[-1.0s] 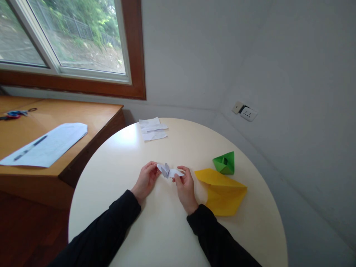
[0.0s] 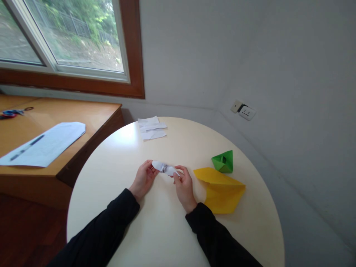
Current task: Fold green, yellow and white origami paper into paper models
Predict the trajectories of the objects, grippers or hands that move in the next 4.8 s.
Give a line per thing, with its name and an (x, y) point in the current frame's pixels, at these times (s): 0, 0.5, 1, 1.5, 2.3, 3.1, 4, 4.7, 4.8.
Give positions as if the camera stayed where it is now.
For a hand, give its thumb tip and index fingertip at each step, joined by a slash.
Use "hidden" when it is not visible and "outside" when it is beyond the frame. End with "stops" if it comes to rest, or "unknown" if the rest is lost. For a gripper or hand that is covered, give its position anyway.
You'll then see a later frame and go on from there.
white origami paper model: (166, 169) (165, 169) (165, 169) (164, 169) (163, 168) (185, 154) (198, 158) stops
left hand: (155, 161)/(153, 164) (154, 161)/(153, 165) (153, 161)/(153, 165) (153, 162)/(152, 164) (152, 161)/(152, 163) (151, 160)/(149, 162) (151, 160)/(149, 163) (158, 171)/(158, 170) (159, 174)/(161, 171)
right hand: (174, 173)/(175, 169) (174, 172)/(174, 169) (174, 173)/(174, 169) (173, 173)/(174, 169) (172, 173)/(172, 168) (178, 173)/(180, 161) (184, 166)/(190, 157) (177, 175)/(170, 167) (175, 176)/(170, 166)

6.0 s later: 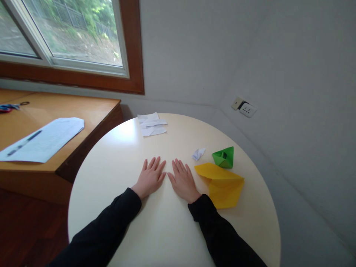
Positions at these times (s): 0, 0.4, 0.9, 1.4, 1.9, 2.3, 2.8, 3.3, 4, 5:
white origami paper model: (199, 154) (199, 154) (199, 154) (199, 154) (199, 154) (199, 154) (198, 156) (169, 164) (164, 168) (165, 169)
right hand: (169, 174)/(172, 162) (170, 173)/(172, 162) (169, 174)/(171, 162) (170, 173)/(172, 162) (174, 170)/(178, 156) (185, 163)/(194, 154) (183, 165)/(188, 153) (168, 184)/(156, 170) (169, 184)/(160, 186) (173, 174)/(165, 170)

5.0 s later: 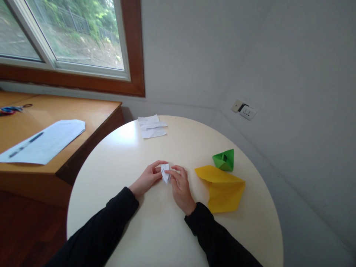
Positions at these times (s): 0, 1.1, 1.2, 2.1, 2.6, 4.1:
left hand: (168, 173)/(168, 165) (165, 169)/(168, 166) (166, 170)/(168, 166) (166, 169)/(169, 164) (166, 168)/(169, 164) (165, 166)/(164, 169)
right hand: (173, 177)/(164, 172) (171, 175)/(164, 170) (171, 175)/(164, 170) (163, 182)/(162, 170) (166, 180)/(165, 166) (172, 174)/(166, 171)

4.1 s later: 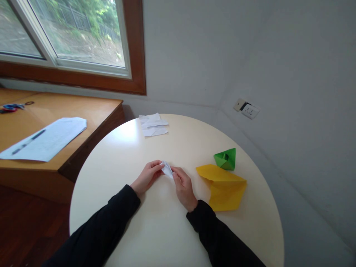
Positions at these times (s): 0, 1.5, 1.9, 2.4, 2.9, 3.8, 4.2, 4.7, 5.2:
white origami paper model: (167, 170) (171, 173) (167, 171) (163, 167) (163, 168) (164, 171) (163, 179) (168, 180) (167, 177)
left hand: (167, 164)/(166, 168) (172, 172)/(176, 169) (171, 169)/(172, 173) (165, 162)/(165, 165) (165, 163)/(164, 165) (163, 163)/(163, 166) (166, 170)/(171, 171) (170, 175)/(174, 176) (170, 172)/(172, 167)
right hand: (174, 172)/(168, 169) (173, 172)/(172, 171) (171, 173)/(173, 166) (168, 178)/(171, 165) (169, 178)/(172, 168) (171, 174)/(172, 169) (172, 174)/(174, 168) (174, 172)/(178, 164) (171, 172)/(175, 165)

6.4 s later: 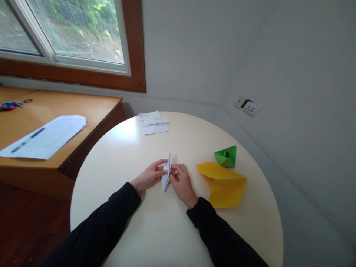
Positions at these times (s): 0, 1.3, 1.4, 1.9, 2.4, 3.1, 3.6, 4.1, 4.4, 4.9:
left hand: (170, 172)/(171, 163) (174, 172)/(171, 153) (174, 173)/(170, 154) (170, 167)/(158, 148) (169, 167)/(167, 169) (171, 168)/(169, 167) (169, 167)/(164, 170) (170, 169)/(162, 172) (166, 169)/(164, 172) (174, 171)/(166, 176)
right hand: (171, 174)/(168, 171) (170, 170)/(174, 177) (171, 169)/(174, 177) (173, 168)/(175, 176) (173, 168)/(175, 175) (173, 168)/(173, 172) (171, 171)/(171, 174) (171, 172)/(169, 175) (171, 171)/(170, 174) (174, 169)/(174, 173)

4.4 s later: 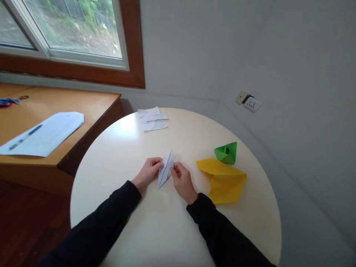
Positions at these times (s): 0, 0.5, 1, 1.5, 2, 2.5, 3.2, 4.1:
left hand: (166, 165)/(164, 169) (173, 168)/(165, 173) (172, 167)/(165, 171) (168, 161)/(165, 164) (167, 161)/(165, 157) (167, 162)/(164, 157) (170, 166)/(169, 162) (166, 160)/(165, 161)

